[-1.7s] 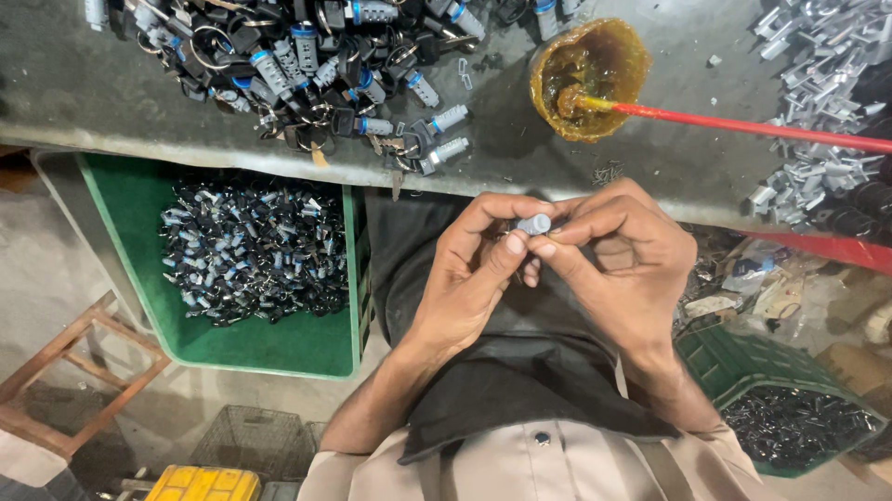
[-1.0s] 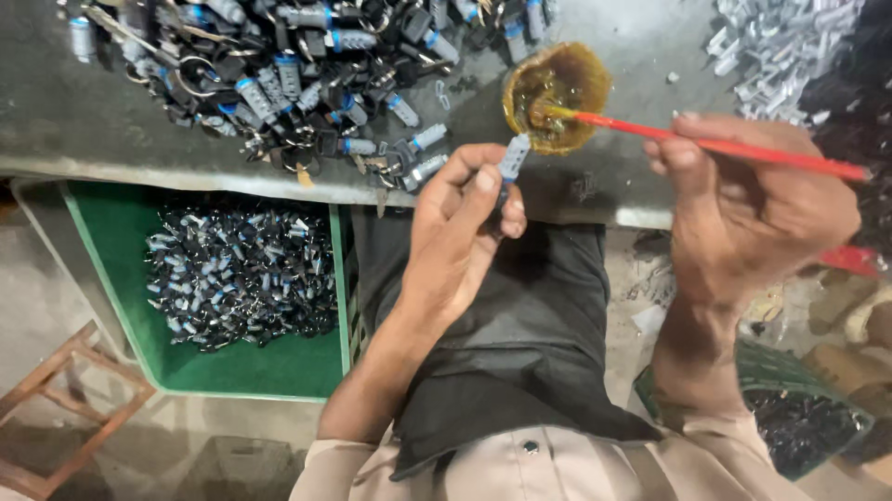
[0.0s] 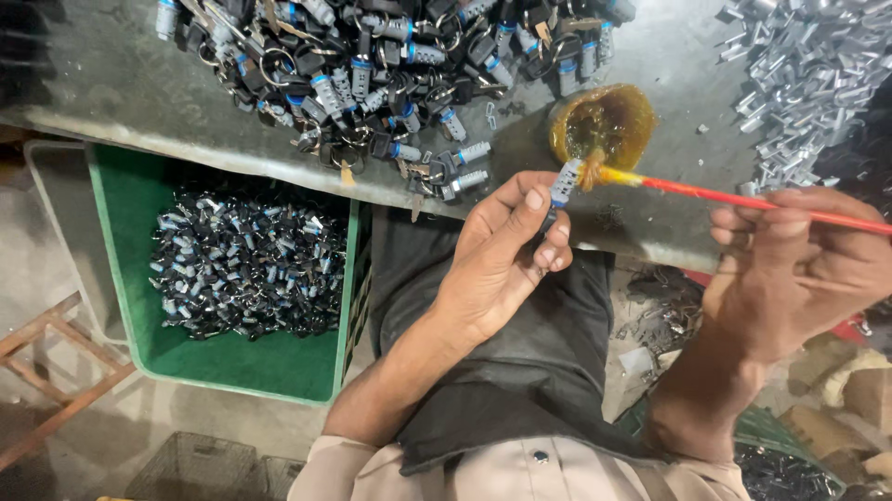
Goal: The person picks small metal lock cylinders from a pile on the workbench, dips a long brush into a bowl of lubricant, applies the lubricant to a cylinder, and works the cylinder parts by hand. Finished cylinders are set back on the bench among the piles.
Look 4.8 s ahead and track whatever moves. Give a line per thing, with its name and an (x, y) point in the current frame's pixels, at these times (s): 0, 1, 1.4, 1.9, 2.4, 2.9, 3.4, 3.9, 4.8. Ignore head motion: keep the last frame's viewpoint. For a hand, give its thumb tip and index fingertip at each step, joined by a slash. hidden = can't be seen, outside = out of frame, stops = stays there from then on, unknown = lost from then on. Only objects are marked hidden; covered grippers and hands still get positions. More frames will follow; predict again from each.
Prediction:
long red-handled brush: (746, 202) (728, 184) (728, 184) (728, 184) (739, 198) (755, 204) (722, 202) stops
grey lock cylinder with key: (472, 153) (468, 139) (522, 238) (538, 255) (548, 220) (579, 195) hidden hidden hidden
grey lock cylinder with key: (468, 181) (468, 181) (468, 181) (468, 181) (468, 181) (468, 181) (468, 181) (483, 241) (543, 202)
left hand: (529, 198)/(551, 191) (466, 157)/(459, 134) (513, 250)/(528, 228) (526, 266)/(541, 246) (526, 232)/(536, 216) (542, 204)/(567, 199) (403, 264)/(401, 242) (474, 240)/(486, 244) (546, 209)/(529, 208)
right hand: (793, 211)/(791, 206) (550, 252)/(546, 214) (556, 267)/(572, 261) (546, 268)/(571, 257) (716, 195)/(731, 191) (757, 198)/(755, 190) (527, 253)/(522, 221) (535, 259)/(542, 247) (559, 226)/(565, 212)

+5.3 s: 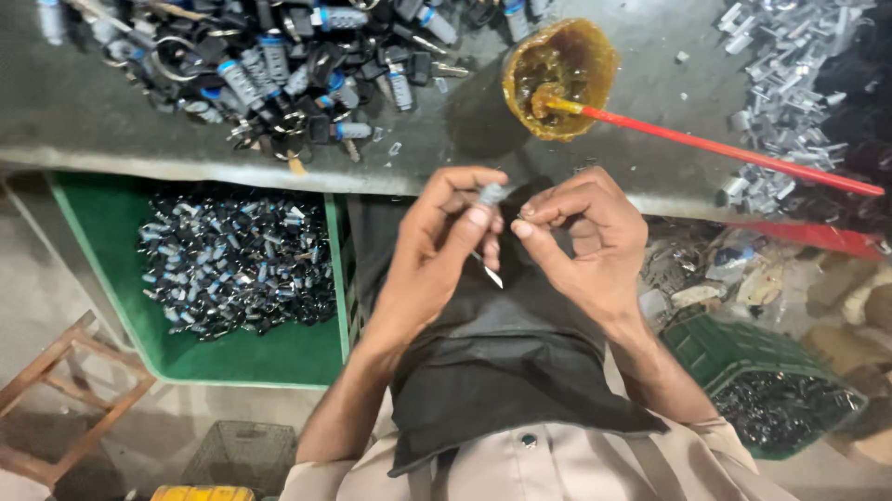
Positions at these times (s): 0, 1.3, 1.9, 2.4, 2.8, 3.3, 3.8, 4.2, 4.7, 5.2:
long red-handled brush: (715, 146) (701, 145) (721, 137) (688, 145) (688, 145) (688, 145) (688, 145) (688, 145) (688, 145) (726, 113)
grey lock cylinder with key: (489, 198) (504, 141) (527, 138) hidden hidden hidden hidden hidden hidden hidden
grey lock cylinder with key: (401, 89) (401, 89) (401, 89) (401, 89) (426, 80) (473, 194) (508, 207) (514, 222) (522, 252) (526, 173)
left hand: (489, 205)/(499, 179) (485, 158)/(497, 145) (491, 157)/(513, 144) (347, 269)/(341, 253) (438, 98)/(408, 86) (455, 182)/(492, 183) (502, 224)/(515, 196) (505, 231)/(525, 206) (504, 246)/(532, 225) (498, 191)/(508, 174)
right hand: (521, 221)/(538, 212) (696, 152)/(720, 137) (795, 128)/(786, 124) (522, 216)/(515, 174) (511, 208)/(501, 194) (555, 199)/(561, 209) (528, 217)/(545, 211) (533, 231)/(553, 231) (539, 255)/(581, 202) (705, 112)/(717, 100)

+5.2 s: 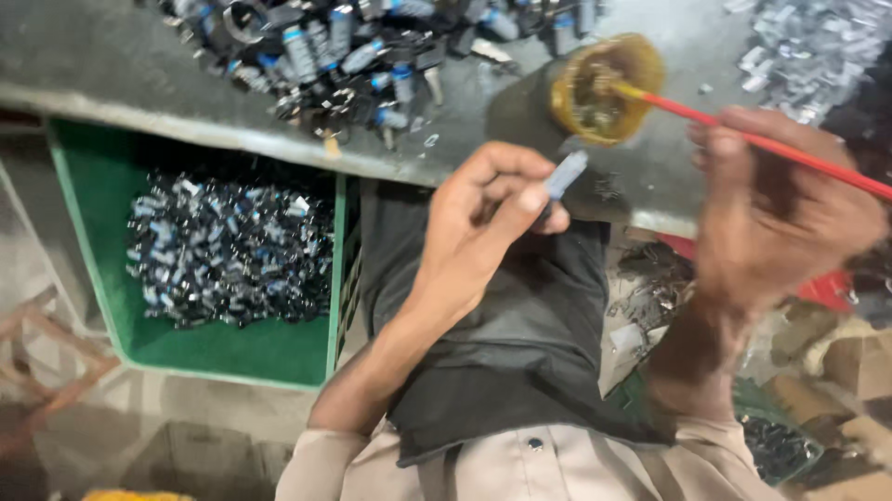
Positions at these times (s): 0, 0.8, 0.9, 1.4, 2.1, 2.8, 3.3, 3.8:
long red-handled brush: (753, 139) (727, 165) stops
grey lock cylinder with key: (564, 175) (462, 267) hidden hidden hidden hidden hidden hidden
grey lock cylinder with key: (499, 24) (499, 24) (499, 24) (512, 116) (525, 212) (525, 206) (538, 215) (539, 218)
left hand: (530, 192)/(539, 179) (460, 267)/(481, 251) (328, 280)/(332, 264) (486, 43)/(497, 5) (545, 225)/(541, 224) (530, 215)/(539, 191) (530, 224)/(547, 206) (530, 229)/(547, 211)
right hand: (731, 139)/(741, 130) (608, 190)/(614, 171) (587, 207)/(592, 168) (558, 222)/(561, 210) (551, 237)/(568, 223) (545, 223)/(563, 219) (551, 228)/(569, 218) (550, 230)/(567, 224)

